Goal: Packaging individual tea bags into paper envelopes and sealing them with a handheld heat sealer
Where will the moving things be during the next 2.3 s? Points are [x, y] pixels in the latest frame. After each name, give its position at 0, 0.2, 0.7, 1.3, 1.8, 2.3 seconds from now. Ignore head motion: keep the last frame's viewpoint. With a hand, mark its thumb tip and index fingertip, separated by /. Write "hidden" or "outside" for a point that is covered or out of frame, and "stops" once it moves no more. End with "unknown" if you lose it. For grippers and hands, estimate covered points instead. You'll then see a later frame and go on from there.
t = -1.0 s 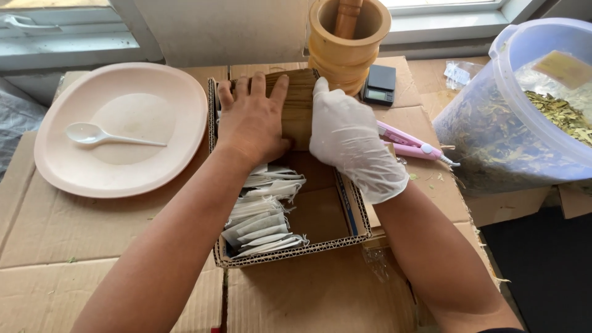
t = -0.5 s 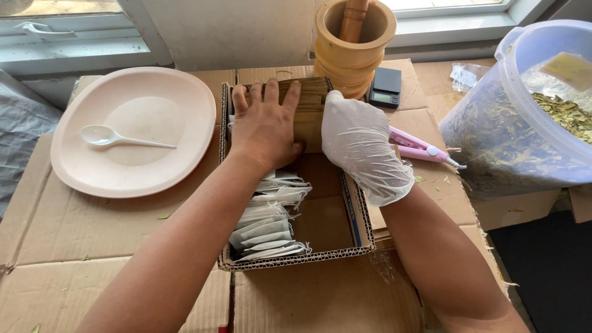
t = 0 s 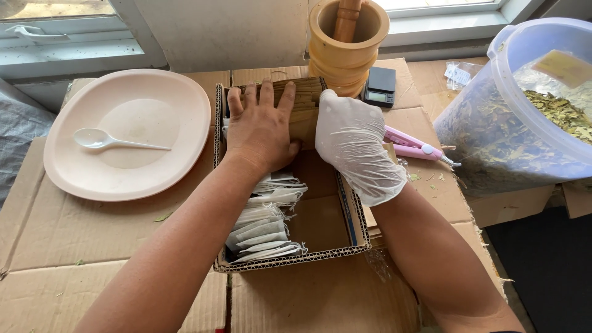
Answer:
stack of brown paper envelopes: [300, 109] [300, 109] [286, 107] [280, 106] stops
left hand: [294, 145]/[289, 86] [296, 148]/[288, 87] [287, 147]/[267, 85] [270, 143]/[258, 99] [264, 139]/[256, 107] [255, 139]/[251, 123]
right hand: [333, 117]/[332, 108] [326, 134]/[331, 104] [318, 136]/[323, 93] [308, 136]/[314, 97] [303, 134]/[307, 100] [295, 135]/[298, 103]

